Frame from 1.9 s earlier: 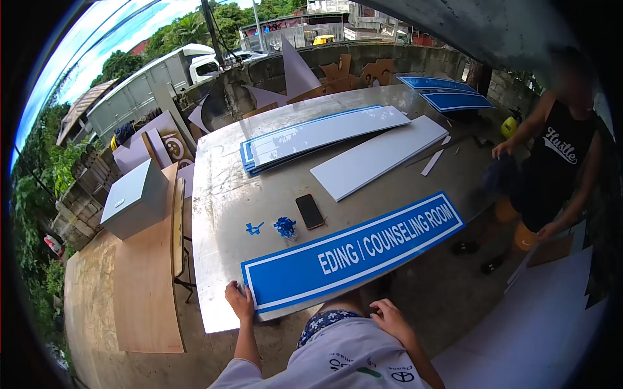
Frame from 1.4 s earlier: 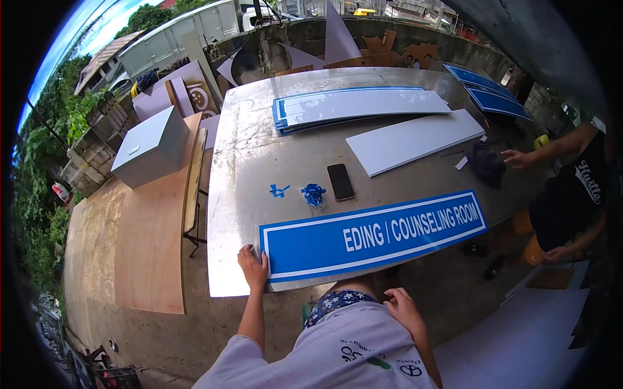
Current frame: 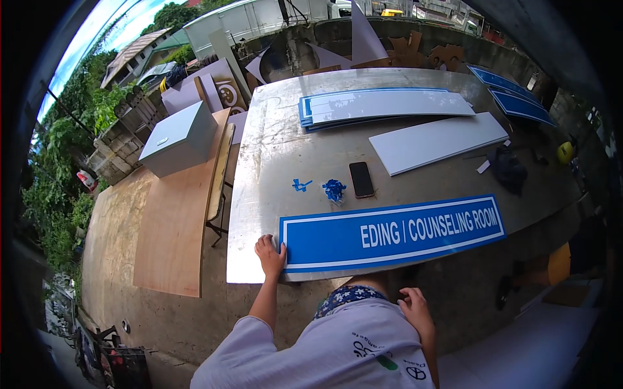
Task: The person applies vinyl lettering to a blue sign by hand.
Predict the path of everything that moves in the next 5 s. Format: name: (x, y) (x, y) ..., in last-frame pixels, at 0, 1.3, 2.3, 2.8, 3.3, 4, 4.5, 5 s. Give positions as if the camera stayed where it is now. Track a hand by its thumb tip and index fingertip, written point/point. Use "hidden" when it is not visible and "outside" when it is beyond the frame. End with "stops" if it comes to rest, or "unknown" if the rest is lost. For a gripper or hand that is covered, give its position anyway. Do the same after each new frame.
left hand: (282, 244)/(270, 236) (280, 242)/(271, 237) (280, 242)/(272, 236) (281, 244)/(269, 236) (289, 238)/(275, 233) (348, 299)/(346, 293) (350, 295)/(346, 290) (339, 291)/(334, 295)
right hand: (401, 302)/(403, 292) (406, 306)/(409, 295) (405, 313)/(409, 301) (391, 299)/(396, 291) (397, 291)/(397, 288) (365, 297)/(370, 301) (355, 295)/(364, 296) (368, 296)/(377, 296)

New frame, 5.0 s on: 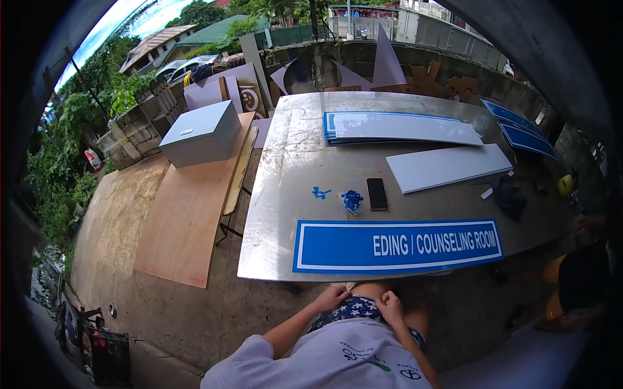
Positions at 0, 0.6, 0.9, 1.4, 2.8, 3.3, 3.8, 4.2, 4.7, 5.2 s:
left hand: (350, 293)/(344, 297) (363, 296)/(359, 293) (362, 295)/(359, 289) (367, 299)/(362, 290) (402, 302)/(404, 278) unknown

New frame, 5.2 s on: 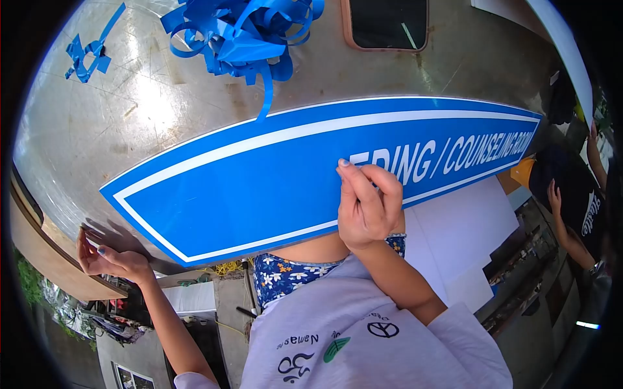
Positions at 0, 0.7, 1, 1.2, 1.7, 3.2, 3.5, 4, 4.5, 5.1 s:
small blue vinyl strip: hidden hidden hidden hidden hidden hidden hidden hidden (334, 181) (334, 197)
right hand: (339, 169)/(344, 159) (338, 168)/(346, 158) (335, 163)/(348, 154) (334, 165)/(344, 156) (335, 168)/(347, 159) (345, 158)/(353, 158) (344, 159)/(352, 157) (340, 154)/(350, 159) (338, 181)/(343, 183) (349, 211)/(349, 210)

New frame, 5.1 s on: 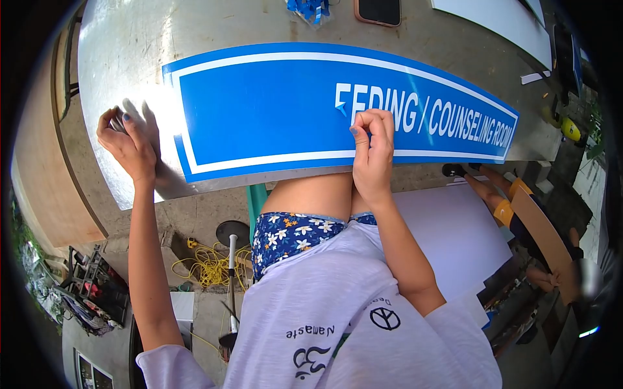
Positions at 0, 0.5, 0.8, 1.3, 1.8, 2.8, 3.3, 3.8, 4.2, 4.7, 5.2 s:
small blue vinyl strip: (345, 111) (347, 107) (351, 70) (324, 5) hidden hidden hidden hidden hidden hidden hidden
small blue vinyl strip: hidden hidden (340, 104) (340, 104) (340, 104) (340, 104) (340, 104) (342, 112) (344, 119) (345, 136) (361, 136)
right hand: (355, 123)/(355, 124) (354, 111)/(366, 106) (351, 75)/(360, 70) (319, 9)/(337, 7) (339, 14)/(348, 0) (365, 39)/(372, 17) (340, 111)/(344, 95) (345, 119)/(350, 116) (347, 127)/(353, 124) (351, 152)/(355, 150) (367, 147)/(372, 146)

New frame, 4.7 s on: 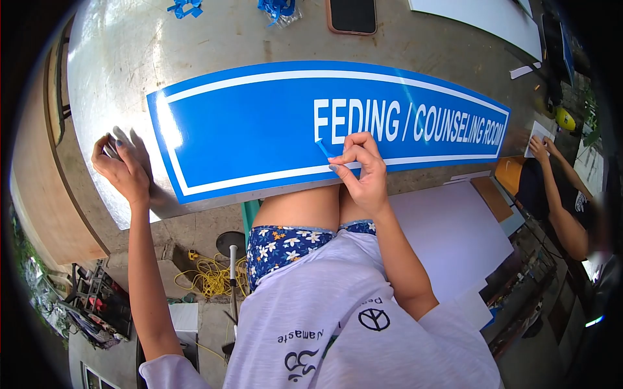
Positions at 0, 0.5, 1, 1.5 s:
small blue vinyl strip: (325, 151) (340, 150) (328, 63) outside
right hand: (332, 166)/(335, 165) (347, 161)/(352, 159) (346, 78)/(347, 65) outside

